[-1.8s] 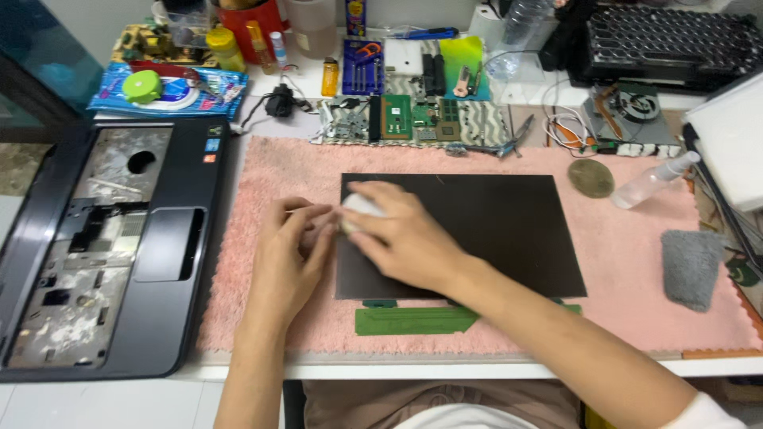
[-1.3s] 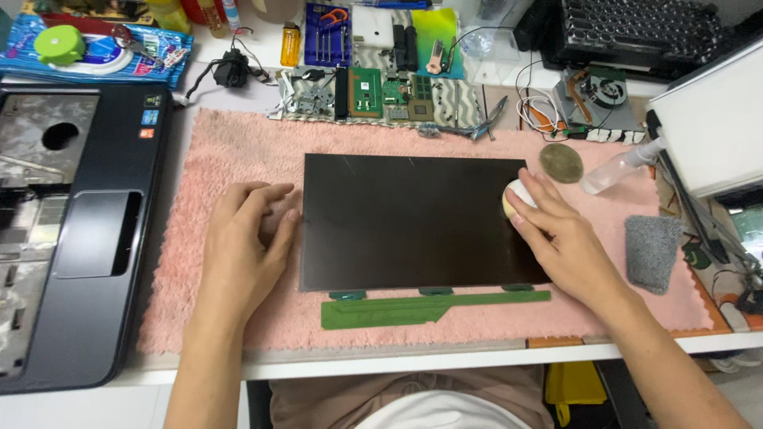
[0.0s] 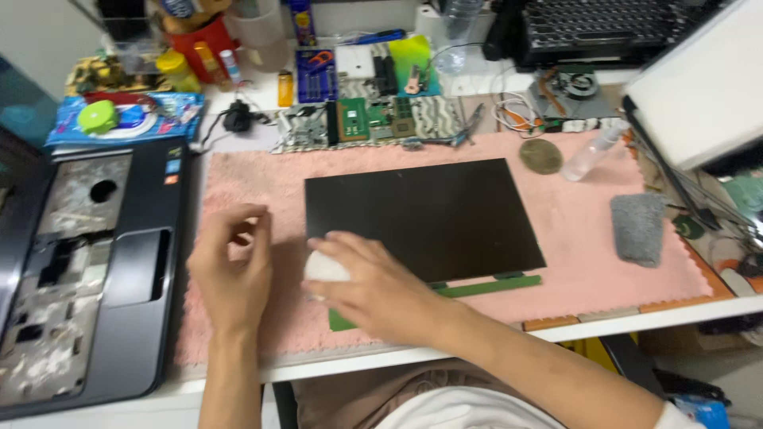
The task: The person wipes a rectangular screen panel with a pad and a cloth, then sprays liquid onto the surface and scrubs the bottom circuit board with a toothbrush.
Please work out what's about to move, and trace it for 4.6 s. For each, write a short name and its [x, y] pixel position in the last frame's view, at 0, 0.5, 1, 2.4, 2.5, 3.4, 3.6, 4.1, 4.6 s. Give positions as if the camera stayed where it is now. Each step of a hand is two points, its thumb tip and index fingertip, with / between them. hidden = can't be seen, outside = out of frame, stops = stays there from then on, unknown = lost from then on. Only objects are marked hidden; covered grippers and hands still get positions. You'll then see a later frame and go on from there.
black screen panel with green circuit board: [420, 226] [420, 226] [415, 227] [443, 166] [460, 147] [433, 119] [431, 201] [417, 221] [408, 213]
round white and yellow sponge pad: [327, 274] [553, 226] [598, 214] stops
left hand: [263, 217]/[263, 208] [309, 225]/[313, 213] [430, 313]/[409, 295] [400, 168]/[393, 166] [405, 135]/[386, 132] [363, 178]/[367, 190] [432, 285]/[428, 270] [461, 286]/[445, 309] [450, 282]/[456, 299]
right hand: [329, 302]/[309, 288] [545, 262]/[521, 245] [555, 259]/[548, 237] [609, 189]/[632, 152] [587, 210]/[595, 179] [505, 92]/[500, 94] [437, 120]/[437, 124] [393, 161]/[392, 162] [397, 143]/[394, 144]

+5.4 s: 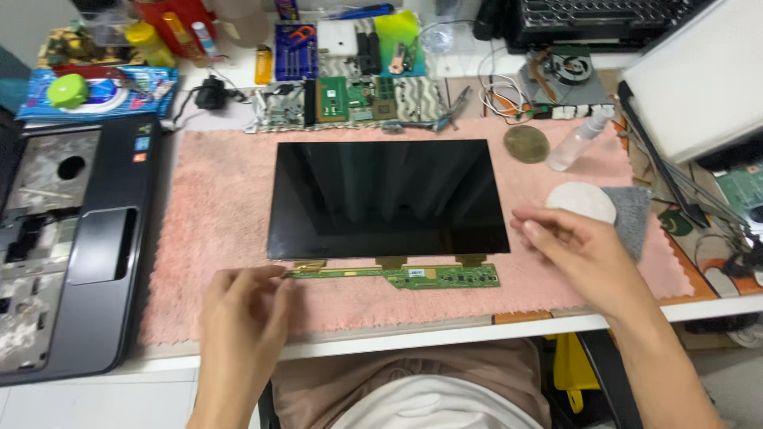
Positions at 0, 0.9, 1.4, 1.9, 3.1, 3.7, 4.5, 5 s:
small clear spray bottle: [577, 141] [577, 141] [577, 141] [577, 141] [574, 132] [362, 232] [400, 142] [528, 154]
left hand: [291, 286]/[287, 273] [298, 287]/[293, 280] [299, 284]/[297, 280] [298, 289]/[296, 279] [242, 263]/[237, 258] [237, 250]/[238, 249] [227, 251]/[228, 251] [238, 252]/[237, 254]
right hand: [527, 231]/[515, 211] [491, 274]/[483, 266] [493, 267]/[490, 258] [531, 241]/[521, 217] [561, 131]/[610, 95] [347, 233]/[326, 222] [384, 142]/[376, 129] [529, 155]/[514, 139]

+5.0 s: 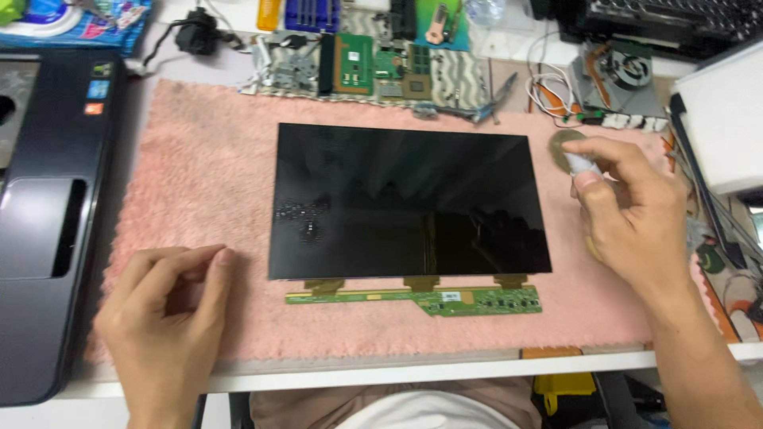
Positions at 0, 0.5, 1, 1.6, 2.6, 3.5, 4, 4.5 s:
small clear spray bottle: [584, 170] [548, 254] [518, 150] [665, 125] [636, 156] stops
left hand: [221, 252]/[219, 255] [224, 250]/[221, 251] [223, 254]/[223, 254] [211, 233]/[204, 233] outside outside outside [332, 426]/[334, 397]
right hand: [587, 172]/[571, 150] [541, 253]/[521, 230] [513, 144]/[498, 128] [683, 113]/[716, 100] unknown

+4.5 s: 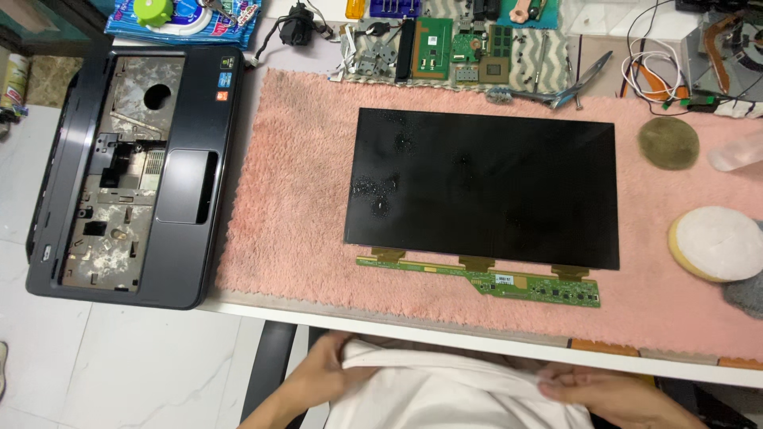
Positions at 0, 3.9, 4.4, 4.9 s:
blue and grey toothbrush: [558, 98] [558, 98] [541, 96] [549, 92]
left hand: [383, 366]/[386, 344] [370, 304]/[361, 334] [334, 188]/[357, 196] [320, 161]/[340, 163]
right hand: [543, 390]/[535, 383] [592, 101]/[590, 94] [546, 60]/[584, 61] [557, 62]/[600, 46]

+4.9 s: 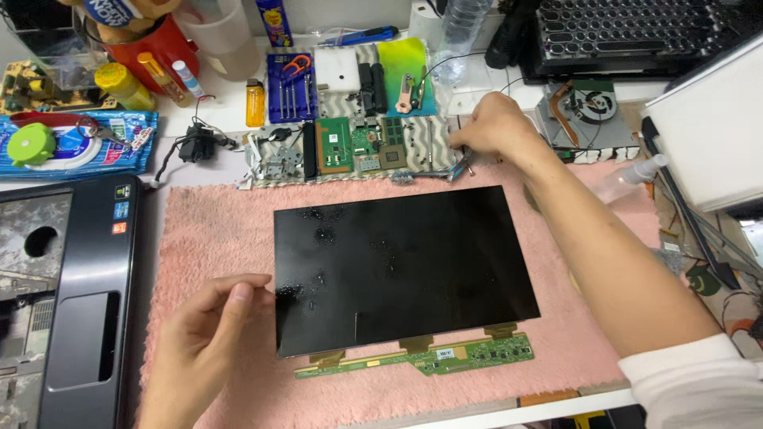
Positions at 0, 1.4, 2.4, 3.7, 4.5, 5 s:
blue and grey toothbrush: [452, 172] [456, 169] [475, 157] [345, 217] [354, 323] [341, 194]
left hand: [244, 290]/[268, 283] [245, 262]/[246, 252] [241, 254]/[247, 247] [250, 267]/[257, 263] [242, 263]/[241, 265] [236, 265]/[238, 262]
right hand: [452, 145]/[481, 133] [458, 146]/[464, 147] [464, 147]/[486, 123] [307, 222]/[312, 222] [321, 340]/[312, 333] [306, 199]/[301, 194]

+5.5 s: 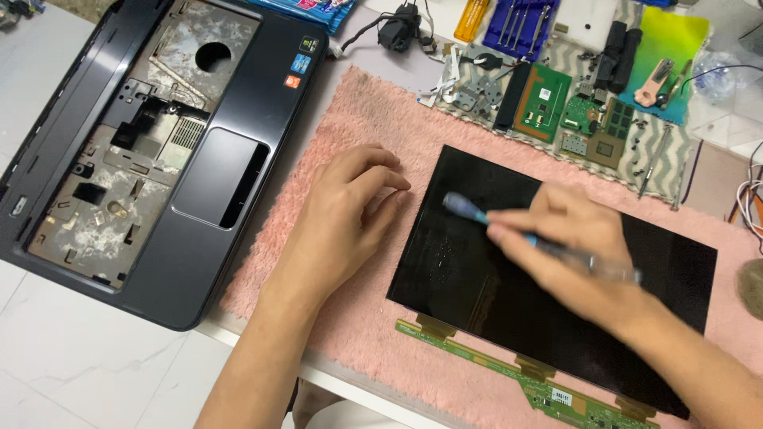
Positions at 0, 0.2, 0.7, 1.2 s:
blue and grey toothbrush: [540, 242] [524, 333] [575, 185] [568, 272]
right hand: [494, 232]/[488, 216] [470, 324]/[461, 305] [533, 176]/[532, 163] [520, 259]/[513, 245]

